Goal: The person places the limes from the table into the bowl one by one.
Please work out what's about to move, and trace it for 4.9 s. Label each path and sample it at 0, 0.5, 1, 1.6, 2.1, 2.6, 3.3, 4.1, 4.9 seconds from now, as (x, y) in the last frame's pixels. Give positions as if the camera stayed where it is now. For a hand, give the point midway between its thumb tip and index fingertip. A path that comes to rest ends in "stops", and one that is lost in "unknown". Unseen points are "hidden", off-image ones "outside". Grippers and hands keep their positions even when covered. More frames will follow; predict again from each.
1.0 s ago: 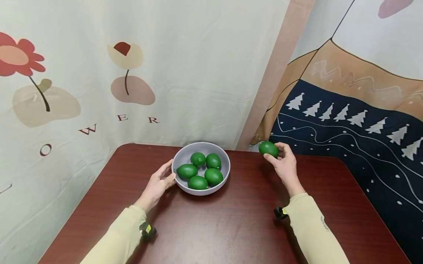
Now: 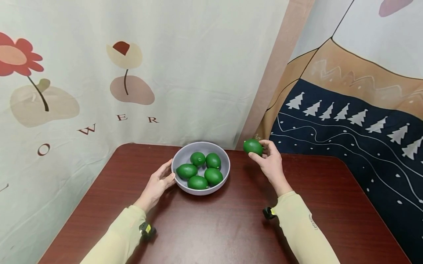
green lime: (253, 148) (245, 148) (239, 148) (231, 151) (223, 156) (216, 161) (210, 164) (203, 165) (202, 166)
right hand: (249, 148) (241, 148) (234, 148) (226, 151) (217, 156) (210, 160) (202, 163) (195, 164) (202, 164)

